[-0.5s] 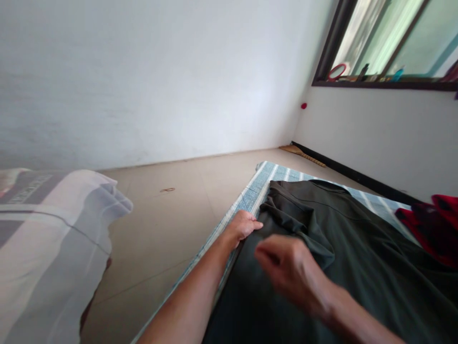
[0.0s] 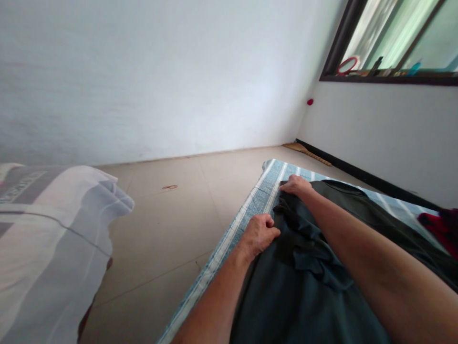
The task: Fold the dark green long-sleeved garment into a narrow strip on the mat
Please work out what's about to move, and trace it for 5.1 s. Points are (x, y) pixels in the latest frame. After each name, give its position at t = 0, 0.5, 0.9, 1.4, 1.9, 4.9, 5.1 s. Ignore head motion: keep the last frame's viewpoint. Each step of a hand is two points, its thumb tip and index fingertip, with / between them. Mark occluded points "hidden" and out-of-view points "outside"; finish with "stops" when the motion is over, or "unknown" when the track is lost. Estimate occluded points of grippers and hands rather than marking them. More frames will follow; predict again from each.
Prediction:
dark green long-sleeved jacket: (343, 282) (341, 277) (340, 277) (336, 269) (341, 272) outside outside
left hand: (277, 234)/(272, 233) (283, 235)/(274, 231) (284, 240)/(282, 234) (269, 233)/(266, 224) (269, 232)/(268, 225) outside outside
right hand: (281, 189)/(287, 185) (283, 186)/(287, 185) (280, 180)/(281, 181) (276, 168)/(278, 168) (275, 180)/(274, 173) unknown

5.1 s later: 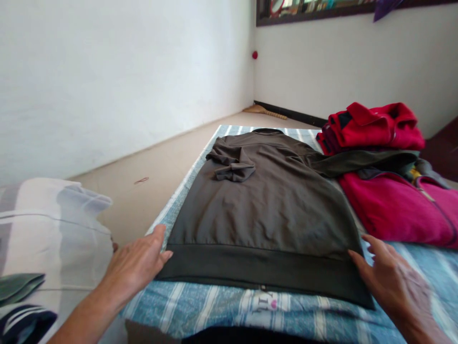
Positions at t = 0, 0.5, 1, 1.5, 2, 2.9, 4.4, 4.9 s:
dark green long-sleeved jacket: (270, 201) (269, 199) (270, 200) (268, 201) (267, 200) hidden (261, 197) (261, 197)
left hand: (176, 252)/(170, 240) (216, 282)/(224, 286) (218, 287)/(222, 294) (218, 289)/(219, 295) (179, 277)/(185, 269) unknown
right hand: (352, 248)/(358, 237) (279, 282)/(276, 294) (283, 286)/(280, 300) (272, 288)/(271, 297) (235, 311)/(230, 277) (237, 302)/(230, 281) unknown

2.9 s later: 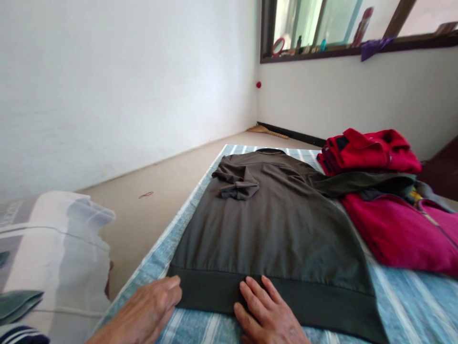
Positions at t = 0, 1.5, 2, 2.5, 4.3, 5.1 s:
dark green long-sleeved jacket: hidden (265, 215) (265, 215) (265, 215) hidden (260, 205)

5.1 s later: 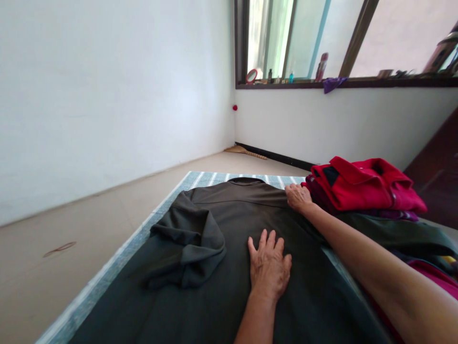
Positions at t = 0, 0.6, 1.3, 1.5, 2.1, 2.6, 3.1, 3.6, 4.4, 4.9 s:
dark green long-sleeved jacket: (238, 269) (238, 272) (241, 311) stops
left hand: (288, 255)/(286, 241) (291, 256)/(286, 243) (276, 248)/(280, 242) (273, 244)/(277, 240) (290, 325)/(284, 290) outside/(300, 334) outside outside outside outside
right hand: (289, 198)/(288, 193) (299, 224)/(296, 224) (288, 277)/(283, 263) (289, 279)/(283, 263) (290, 278)/(286, 266) (292, 279)/(288, 268) outside/(305, 319) outside/(309, 319) outside unknown

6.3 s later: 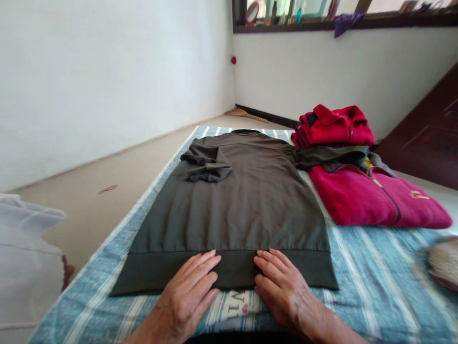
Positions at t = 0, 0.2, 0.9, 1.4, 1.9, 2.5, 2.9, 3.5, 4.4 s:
left hand: (211, 285)/(220, 280) (210, 284)/(219, 281) (204, 289)/(219, 286) (199, 291)/(217, 285) (198, 292)/(216, 289) (200, 292)/(216, 288) (200, 293)/(216, 291) stops
right hand: (263, 285)/(254, 284) (264, 285)/(254, 286) (261, 286)/(253, 285) (258, 284)/(255, 284) (258, 282)/(256, 285) (260, 283)/(256, 285) (256, 283)/(253, 283) (262, 286)/(255, 285) (256, 291)/(249, 281)

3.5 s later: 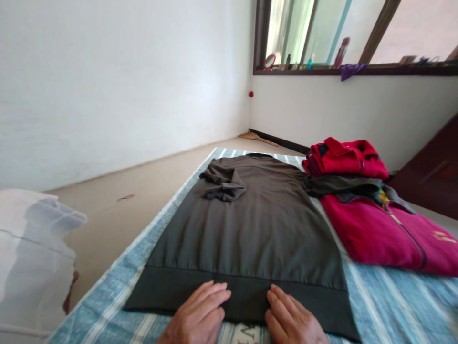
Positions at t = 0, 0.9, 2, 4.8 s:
left hand: (213, 316)/(227, 320) (213, 317)/(230, 319) (202, 319)/(228, 314) (262, 221)/(265, 213)
right hand: (278, 318)/(269, 316) (271, 323)/(262, 310) (279, 329)/(266, 311) (246, 198)/(249, 189)

